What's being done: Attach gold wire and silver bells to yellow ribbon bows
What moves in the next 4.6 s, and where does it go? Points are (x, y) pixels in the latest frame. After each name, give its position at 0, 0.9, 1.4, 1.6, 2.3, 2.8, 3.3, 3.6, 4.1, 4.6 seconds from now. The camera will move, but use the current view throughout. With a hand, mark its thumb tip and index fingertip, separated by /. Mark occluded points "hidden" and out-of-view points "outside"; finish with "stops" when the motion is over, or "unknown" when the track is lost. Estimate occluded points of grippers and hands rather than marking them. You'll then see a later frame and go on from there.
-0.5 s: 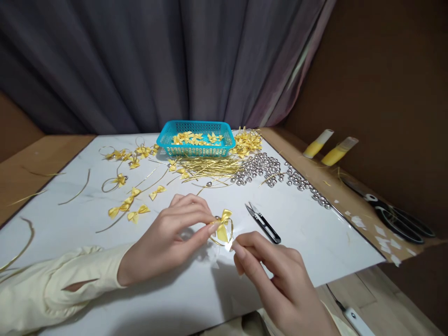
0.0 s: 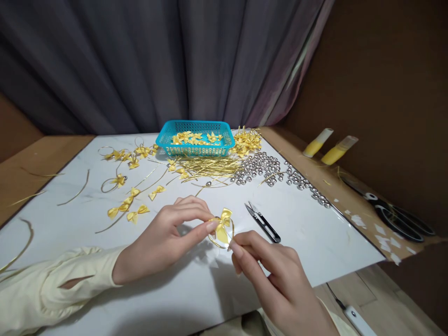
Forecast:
yellow ribbon bow with gold wire loop and silver bell: (222, 226) (222, 224) (222, 224) (221, 225) (218, 217) (218, 219) (221, 226) (220, 228) (221, 223) (222, 228)
left hand: (215, 223)/(214, 237) (214, 223)/(214, 234) (214, 223)/(215, 233) (214, 225)/(215, 236) (210, 219)/(214, 229) (209, 222)/(213, 230) (211, 229)/(218, 235) (212, 232)/(217, 241) (210, 225)/(217, 234) (211, 229)/(218, 236)
right hand: (238, 246)/(231, 262) (236, 245)/(234, 266) (235, 243)/(233, 264) (233, 242)/(232, 264) (230, 240)/(220, 242) (228, 237)/(220, 249) (231, 233)/(224, 247) (230, 237)/(225, 253) (228, 234)/(228, 250) (221, 245)/(229, 273)

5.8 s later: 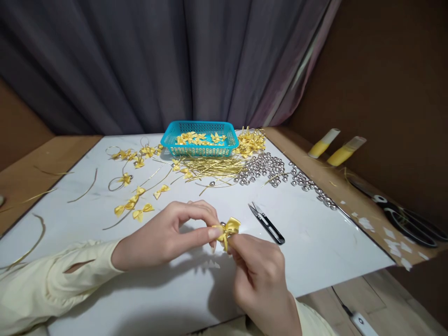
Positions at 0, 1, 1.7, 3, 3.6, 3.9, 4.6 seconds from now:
yellow ribbon bow with gold wire loop and silver bell: (227, 232) (223, 228) (223, 227) (220, 216) (222, 217) (222, 218) (225, 226)
left hand: (221, 228)/(217, 250) (221, 227)/(214, 245) (221, 226)/(213, 245) (216, 215)/(208, 232) (219, 216)/(214, 232) (216, 217)/(214, 232) (222, 225)/(216, 242)
right hand: (245, 257)/(234, 269) (243, 259)/(230, 261) (244, 248)/(231, 259) (231, 234)/(224, 246) (230, 241)/(234, 267) (227, 234)/(227, 255) (235, 243)/(229, 255)

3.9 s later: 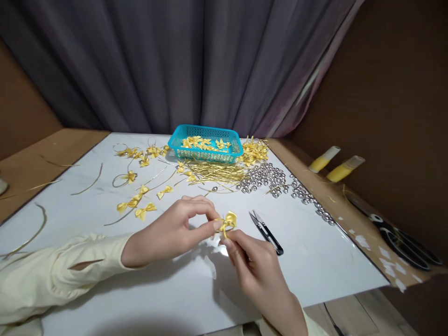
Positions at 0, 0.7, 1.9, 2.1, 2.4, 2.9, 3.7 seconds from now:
yellow ribbon bow with gold wire loop and silver bell: (227, 224) (230, 232) (231, 227) (231, 227) (229, 230) (226, 232) (224, 247)
left hand: (222, 222)/(219, 236) (227, 231)/(220, 247) (229, 227)/(225, 245) (230, 228)/(225, 243) (230, 231)/(224, 244) (228, 236)/(220, 248) (225, 253)/(221, 266)
right hand: (231, 240)/(230, 260) (238, 249)/(232, 260) (247, 251)/(229, 249) (248, 252)/(229, 249) (246, 251)/(227, 247) (238, 238)/(242, 238) (236, 236)/(241, 261)

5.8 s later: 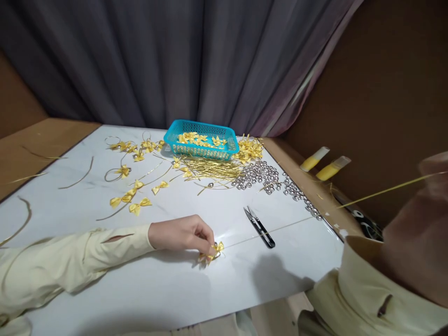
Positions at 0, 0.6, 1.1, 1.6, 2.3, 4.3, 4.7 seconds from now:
yellow ribbon bow with gold wire loop and silver bell: (213, 252) (212, 256) (218, 248) (219, 248) (221, 245) (214, 264) (220, 253)
needle with thin yellow thread: hidden hidden (250, 246) hidden hidden hidden (262, 243)
left hand: (217, 256)/(210, 258) (216, 261)/(208, 262) (219, 245)/(212, 252) (222, 243)/(213, 255) (224, 237)/(217, 254) (216, 263)/(203, 273) (221, 251)/(210, 265)

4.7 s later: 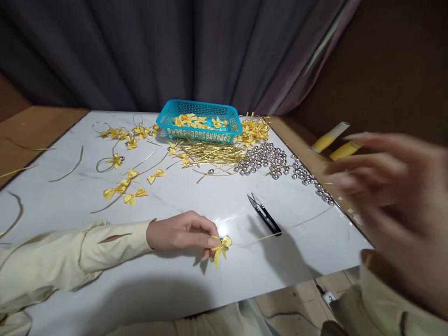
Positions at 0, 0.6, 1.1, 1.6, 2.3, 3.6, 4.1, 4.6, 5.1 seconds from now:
yellow ribbon bow with gold wire loop and silver bell: (221, 247) (223, 241) (225, 248) (221, 238) (222, 237) (222, 242) stops
needle with thin yellow thread: (270, 236) hidden hidden hidden hidden hidden hidden hidden (239, 242)
left hand: (222, 246)/(211, 260) (226, 235)/(216, 253) (229, 241)/(217, 259) (223, 231)/(214, 246) (220, 230)/(212, 242) (224, 244)/(221, 249) (226, 244)/(221, 251) (229, 239)/(219, 252) (227, 244)/(219, 258)
right hand: (316, 195)/(322, 162) (238, 244)/(232, 258) (242, 241)/(240, 258) (244, 246)/(221, 230) (238, 244)/(223, 226) (243, 259)/(226, 235) (245, 247)/(223, 236) (235, 244)/(224, 220) (261, 238)/(251, 252)

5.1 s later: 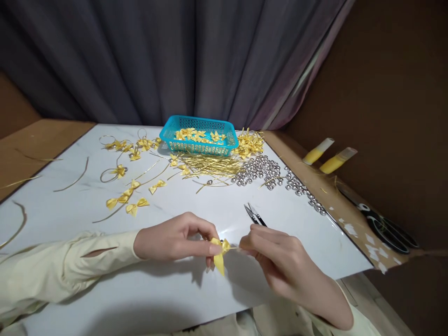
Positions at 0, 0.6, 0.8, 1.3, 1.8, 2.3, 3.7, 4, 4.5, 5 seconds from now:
yellow ribbon bow with gold wire loop and silver bell: (219, 250) (205, 202) (203, 207) (205, 210) (207, 231) (209, 229) (215, 221) (216, 218) (214, 214) (206, 203)
needle with thin yellow thread: (234, 248) (256, 238) (256, 227) (259, 219) (290, 220) (277, 227) hidden hidden hidden hidden
left hand: (224, 250)/(216, 264) (206, 196)/(196, 210) (204, 201)/(196, 213) (203, 207)/(201, 216) (202, 230)/(203, 238) (207, 226)/(200, 236) (215, 228)/(218, 230) (216, 228)/(221, 229) (213, 217)/(210, 220) (205, 204)/(203, 200)
right hand: (255, 244)/(245, 258) (300, 224)/(289, 214) (316, 216)/(314, 204) (322, 213)/(322, 204) (241, 214)/(219, 220) (335, 209)/(342, 212) (230, 239)/(216, 234) (228, 240)/(215, 220) (230, 233)/(222, 217) (216, 211)/(209, 214)

